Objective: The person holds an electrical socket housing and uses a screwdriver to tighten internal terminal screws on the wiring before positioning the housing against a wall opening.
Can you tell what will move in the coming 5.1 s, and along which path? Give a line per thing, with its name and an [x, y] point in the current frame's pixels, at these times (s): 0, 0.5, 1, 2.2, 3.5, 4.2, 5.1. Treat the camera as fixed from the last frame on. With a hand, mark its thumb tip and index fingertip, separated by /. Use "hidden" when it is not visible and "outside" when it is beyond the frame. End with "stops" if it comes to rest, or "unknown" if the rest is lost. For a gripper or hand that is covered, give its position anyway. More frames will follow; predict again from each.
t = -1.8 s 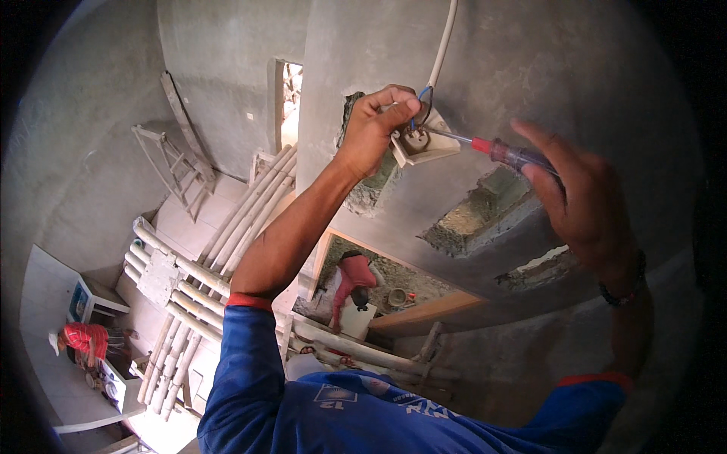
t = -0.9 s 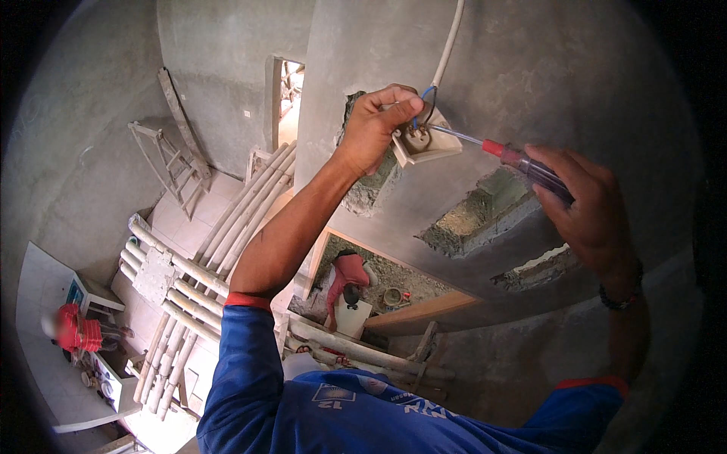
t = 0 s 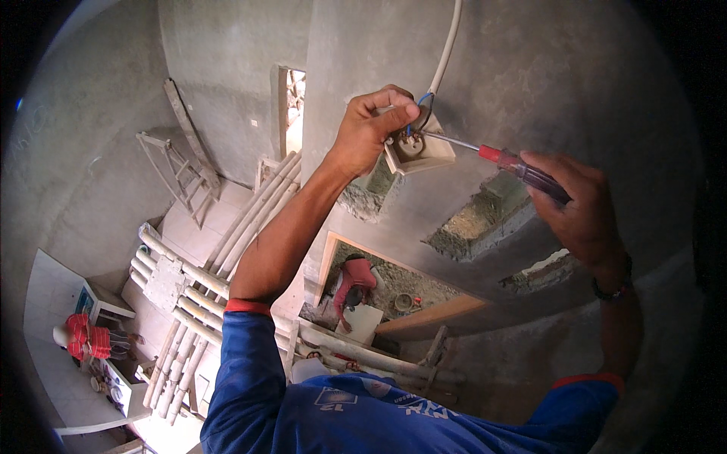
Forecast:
screwdriver with red and translucent handle: [499, 157] [503, 159] [509, 160] [494, 173] [483, 164] [481, 160] [489, 165]
white cable with blue and black wires: [448, 50] [449, 49] [442, 48] [442, 49] [436, 57] [432, 54] [428, 54]
left hand: [416, 108]/[417, 115] [419, 111]/[419, 117] [415, 105]/[418, 111] [417, 109]/[418, 116] [410, 111]/[411, 118] [406, 108]/[408, 112] [401, 108]/[404, 112]
right hand: [536, 188]/[528, 153] [538, 191]/[533, 156] [541, 199]/[538, 164] [525, 205]/[523, 173] [527, 198]/[514, 165] [519, 188]/[503, 139] [532, 196]/[520, 160]

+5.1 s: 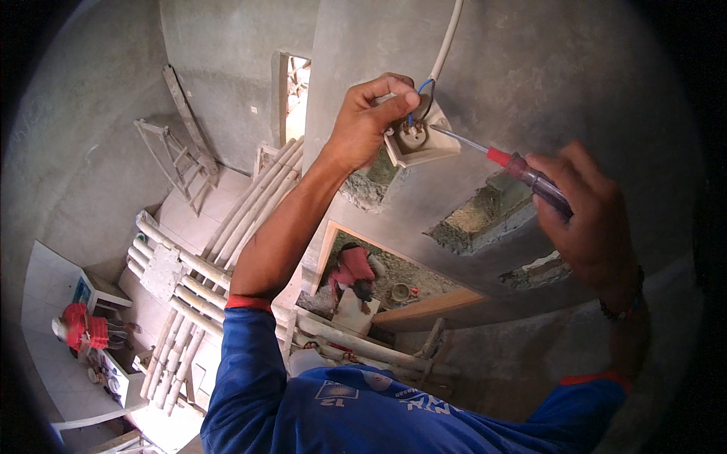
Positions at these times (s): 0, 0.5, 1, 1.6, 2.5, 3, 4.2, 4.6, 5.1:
cream plastic socket housing: [420, 137] [418, 141] [422, 144] [421, 139] [431, 142] [430, 149] [426, 142] [432, 144] [435, 148]
screwdriver with red and translucent handle: [505, 161] [505, 163] [503, 163] [513, 166] [502, 177] [503, 175] [500, 164] [498, 166] [498, 176]
white cable with blue and black wires: [446, 43] [455, 47] [470, 46] [455, 41] [451, 44] [463, 49] [458, 46] [457, 47] [455, 51]
left hand: [415, 97]/[418, 102] [413, 98]/[416, 102] [424, 102]/[427, 105] [417, 97]/[419, 103] [417, 94]/[420, 101] [427, 105]/[428, 109] [417, 99]/[422, 98] [426, 100]/[427, 103] [431, 105]/[431, 108]
right hand: [547, 196]/[538, 159] [544, 198]/[535, 161] [544, 189]/[530, 156] [551, 204]/[545, 168] [543, 217]/[541, 180] [545, 215]/[540, 185] [550, 203]/[541, 163] [544, 203]/[538, 166] [540, 219]/[530, 177]

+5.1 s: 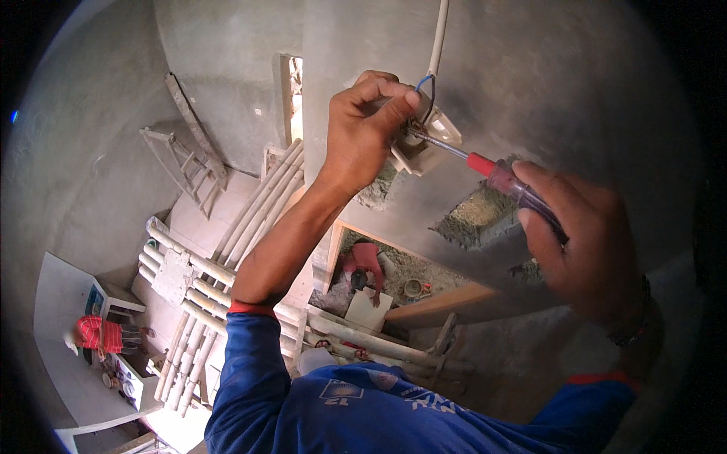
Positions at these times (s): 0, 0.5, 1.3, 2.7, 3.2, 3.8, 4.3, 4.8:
cream plastic socket housing: [425, 143] [422, 146] [419, 149] [425, 156] [420, 155] [428, 157] [423, 158] [422, 155]
screwdriver with red and translucent handle: [490, 169] [500, 171] [504, 184] [503, 175] [489, 172] [505, 169] [503, 167] [500, 160]
white cable with blue and black wires: [438, 42] [440, 38] [446, 42] [450, 44] [449, 45] [459, 45] [448, 42] [445, 38]
left hand: [418, 100]/[419, 102] [403, 99]/[422, 100] [406, 100]/[420, 97] [411, 107]/[423, 104] [416, 112]/[424, 107] [419, 109]/[429, 106] [414, 106]/[421, 102] [411, 105]/[420, 102]
right hand: [536, 214]/[524, 169] [560, 215]/[542, 169] [563, 235]/[548, 185] [565, 219]/[544, 172] [543, 219]/[523, 173] [558, 201]/[561, 164] [547, 200]/[565, 184] [554, 194]/[554, 168]

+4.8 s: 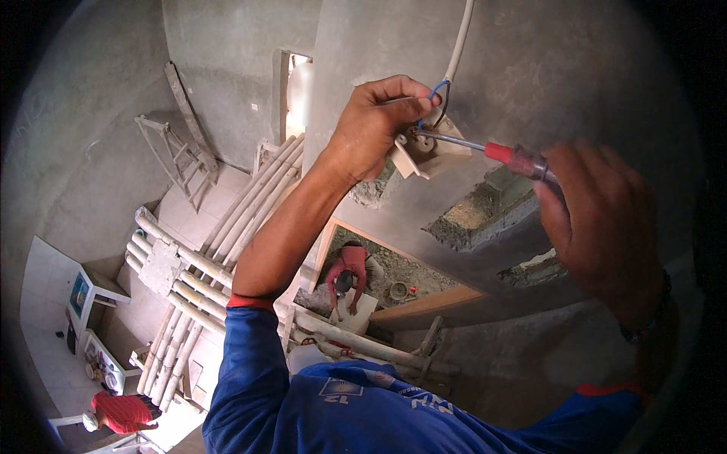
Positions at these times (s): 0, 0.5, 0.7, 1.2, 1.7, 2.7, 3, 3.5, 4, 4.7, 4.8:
screwdriver with red and translucent handle: [505, 155] [498, 157] [499, 155] [490, 144] [489, 151] [493, 152] [496, 150] [497, 144] [496, 156] [506, 152] [510, 151]
white cable with blue and black wires: [460, 43] [452, 37] [454, 36] [450, 24] [448, 22] outside [458, 8] [454, 17] [452, 21] outside outside
left hand: [424, 102]/[432, 99] [416, 99]/[425, 94] [416, 100]/[424, 95] [412, 97]/[419, 94] [412, 98]/[417, 94] [415, 98]/[419, 98] [414, 100]/[421, 97] [411, 100]/[420, 97] [408, 102]/[419, 98] stops
right hand: [552, 188]/[554, 164] [546, 189]/[545, 158] [554, 189]/[541, 153] [557, 185]/[534, 134] [551, 195]/[529, 128] [549, 196]/[526, 133] [547, 193]/[528, 117] [555, 183]/[530, 111] [553, 191]/[522, 121] [540, 193]/[533, 117] [547, 194]/[539, 124]

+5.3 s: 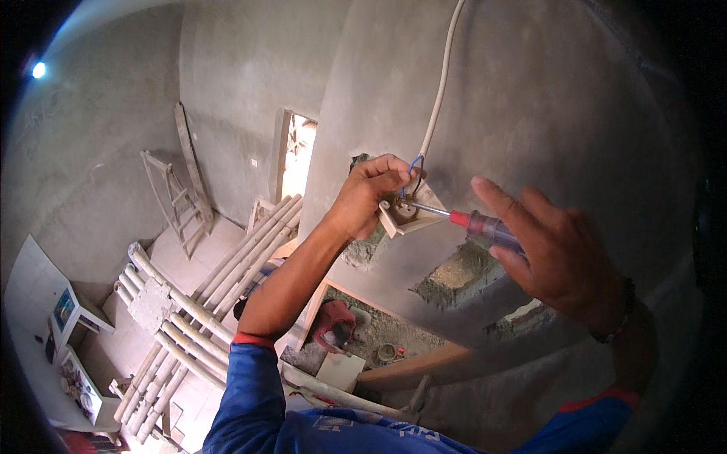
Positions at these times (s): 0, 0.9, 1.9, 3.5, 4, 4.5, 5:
screwdriver with red and translucent handle: [467, 221] [469, 217] [473, 221] hidden hidden [491, 212] [480, 219]
white cable with blue and black wires: [443, 84] [443, 93] [435, 113] hidden hidden [404, 192] [420, 144]
left hand: [405, 176]/[409, 173] [407, 176]/[412, 174] [404, 177]/[410, 175] [393, 166]/[404, 168] [396, 168]/[408, 170] [393, 173]/[405, 174] [399, 175]/[411, 173]

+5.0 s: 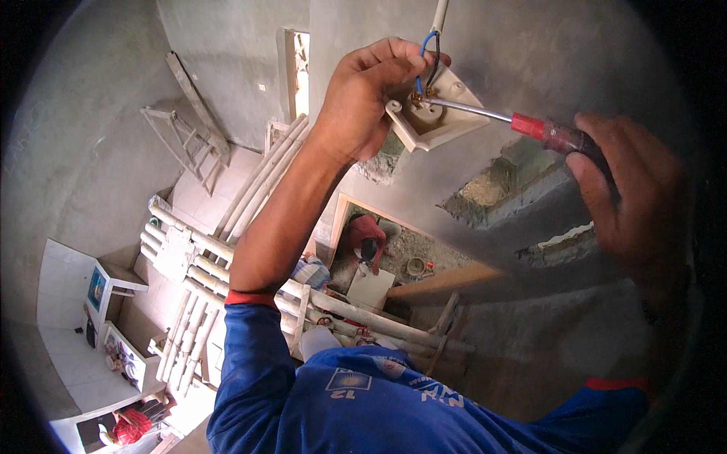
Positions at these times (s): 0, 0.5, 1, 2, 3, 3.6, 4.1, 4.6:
cream plastic socket housing: [435, 111] [436, 111] [433, 111] [430, 115] [455, 133] [431, 140] [385, 165] [365, 173]
screwdriver with red and translucent handle: [536, 129] [537, 132] [535, 114] [547, 137] outside outside outside outside
white cable with blue and black wires: [438, 22] [441, 11] [441, 8] [443, 5] outside outside outside outside
left hand: [412, 64]/[428, 60] [411, 66]/[426, 60] [418, 65]/[430, 62] [415, 62]/[428, 60] [449, 79]/[458, 76] [426, 80]/[430, 84] [370, 119]/[372, 120] [352, 140]/[352, 139]
right hand: [583, 163]/[588, 128] [584, 164]/[588, 132] [578, 150]/[585, 116] [588, 175]/[593, 141] [484, 18]/[492, 24] [479, 8]/[487, 16] [465, 9]/[471, 16] [440, 7]/[446, 8]

